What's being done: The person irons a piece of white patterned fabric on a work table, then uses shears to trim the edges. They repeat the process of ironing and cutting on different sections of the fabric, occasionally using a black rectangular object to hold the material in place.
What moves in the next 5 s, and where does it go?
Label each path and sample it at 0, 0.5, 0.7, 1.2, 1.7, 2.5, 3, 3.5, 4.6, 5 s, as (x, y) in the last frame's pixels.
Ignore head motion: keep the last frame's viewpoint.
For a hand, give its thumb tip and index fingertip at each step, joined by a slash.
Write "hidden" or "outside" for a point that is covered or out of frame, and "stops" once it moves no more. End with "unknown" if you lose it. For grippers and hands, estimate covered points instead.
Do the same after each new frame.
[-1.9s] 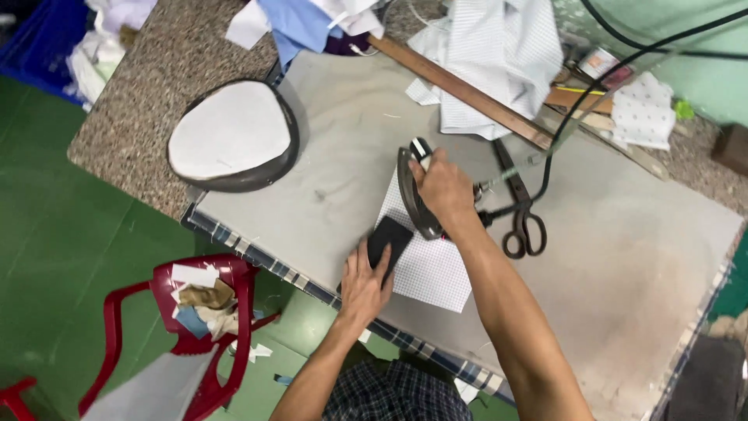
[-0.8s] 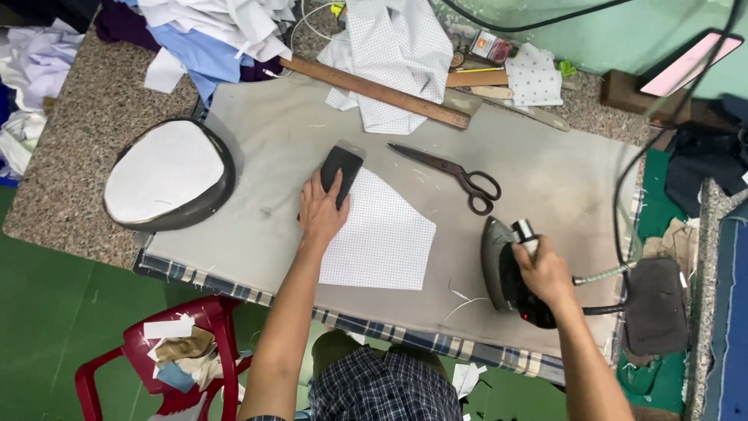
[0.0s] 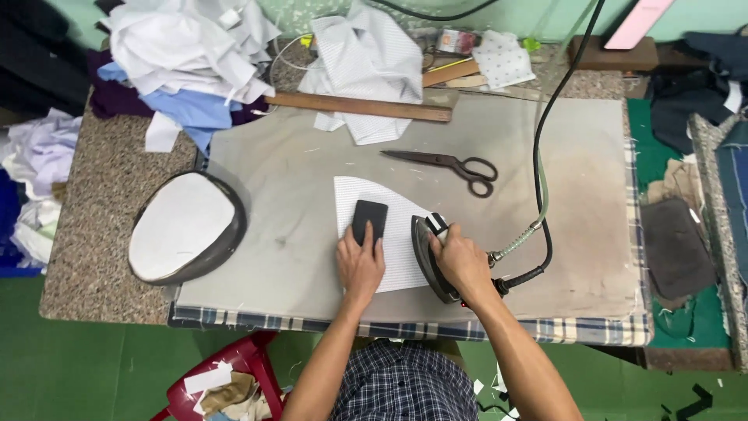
steam iron: (439, 257) (549, 270) (604, 275) (687, 254) (685, 246) stops
black rectangular block: (367, 228) (458, 244) (519, 245) (584, 221) (592, 218) (592, 218) (592, 218) (592, 218) (592, 218) (534, 124)
small white checked sleeve piece: (383, 234) (383, 234) (383, 234) (383, 234) (383, 234) outside outside outside hidden hidden
left hand: (378, 242)/(369, 225) (486, 267)/(476, 241) (553, 266)/(546, 236) (602, 251)/(601, 226) (347, 279)/(316, 282) outside outside outside (353, 269)/(333, 242) (408, 232)/(390, 204)
right hand: (427, 238)/(448, 242) (554, 253)/(564, 256) (618, 260)/(634, 266) (709, 246)/(740, 233) (529, 262)/(533, 236) outside outside (296, 404)/(286, 402) (581, 258)/(612, 243) (497, 142)/(517, 121)

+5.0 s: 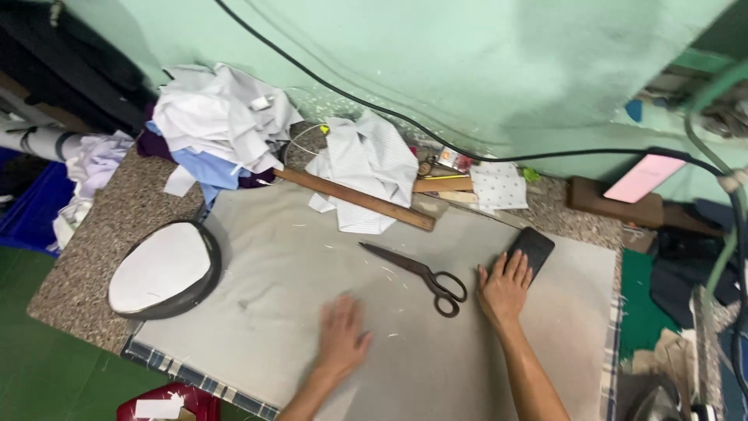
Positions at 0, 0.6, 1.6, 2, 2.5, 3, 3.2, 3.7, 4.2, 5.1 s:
large dark shears: (423, 274) (439, 242) (455, 247) stops
large white checked shirt panel: hidden hidden (324, 285) (382, 386) (398, 395) (395, 399) (392, 401) (376, 402) (390, 365) (382, 349)
left hand: (371, 335)/(360, 302) (306, 252)/(305, 232) (305, 253)/(302, 239) (309, 252)/(305, 228) (455, 288)/(446, 253) (425, 296)/(428, 271) (341, 333)/(339, 307) (304, 375)/(307, 363) (275, 310)/(278, 311) (382, 414)/(382, 410)
right hand: (480, 268)/(505, 252) (437, 242)/(440, 236) (380, 296)/(385, 291) (512, 402)/(539, 396) (447, 402)/(462, 375) (447, 403)/(468, 375) (448, 403)/(474, 374) (418, 381)/(431, 374) (532, 415)/outside outside

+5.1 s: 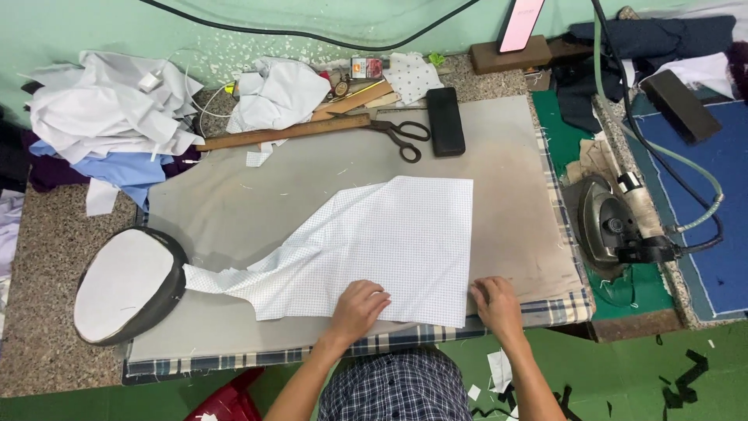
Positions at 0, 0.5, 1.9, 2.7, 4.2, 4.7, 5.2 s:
large white checked shirt panel: (368, 255) (366, 253) (297, 261) (343, 269) (330, 165) (363, 277) (374, 272)
white fabric offcut: hidden hidden (456, 238) (516, 232) hidden (222, 129) (222, 129)
white-topped oval pressing pad: (130, 285) (130, 285) (130, 285) (130, 285) (130, 285) (130, 285) (103, 280)
left hand: (390, 302)/(389, 299) (408, 303)/(400, 303) (191, 284)/(197, 284) (267, 291)/(259, 285) (158, 219)/(167, 208) (254, 307)/(266, 300) (79, 346)/(91, 324)
right hand: (473, 291)/(476, 285) (466, 295)/(470, 289) (569, 268)/(579, 269) (597, 233)/(598, 226) (530, 158)/(558, 155) (473, 259)/(496, 245) (496, 266)/(504, 262)

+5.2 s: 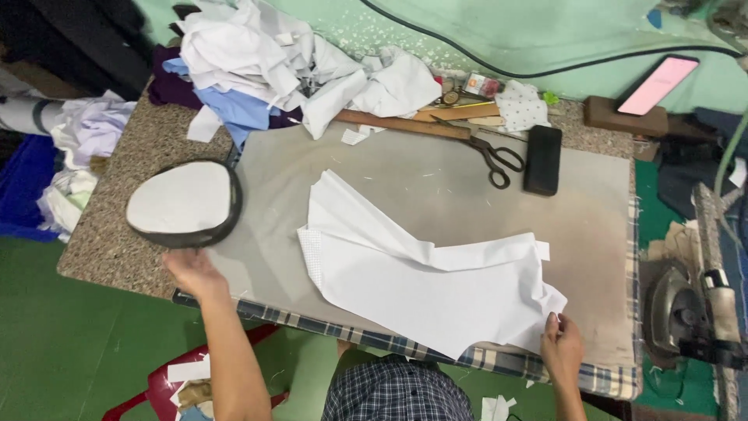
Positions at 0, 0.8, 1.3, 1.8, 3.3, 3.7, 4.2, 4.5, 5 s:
steam iron: (685, 313) (685, 313) (685, 313) (685, 313) (685, 313) (683, 311) (670, 315) (532, 314) (306, 269)
large white checked shirt panel: (427, 281) (460, 223) (421, 275) (419, 283) (414, 302) stops
left hand: (161, 254)/(171, 238) (263, 180)/(268, 173) (278, 284)/(272, 295) (350, 271)/(332, 244) (482, 321)/(481, 287) (548, 392)/(554, 353) (504, 338)/(496, 300) (426, 300)/(412, 269) (283, 285)/(252, 268)
right hand: (554, 316)/(559, 315) (668, 268)/(667, 275) (563, 335)/(575, 340) (513, 311)/(538, 295) (643, 356)/(668, 348) (724, 339)/(729, 319) (675, 299)/(695, 308) (530, 304)/(549, 296) (281, 267)/(301, 251)

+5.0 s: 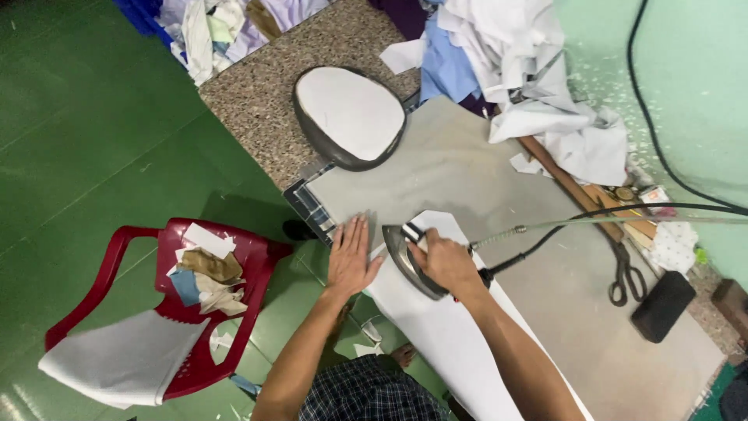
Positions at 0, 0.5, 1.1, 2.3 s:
steam iron: (417, 260) (409, 248) (532, 384) (524, 346)
left hand: (384, 256)/(368, 222) (377, 260)/(363, 222) (482, 315)/(482, 277) (457, 257)/(467, 235)
right hand: (411, 248)/(431, 244) (400, 229)/(420, 234) (552, 372)/(555, 384) (526, 341)/(539, 335)

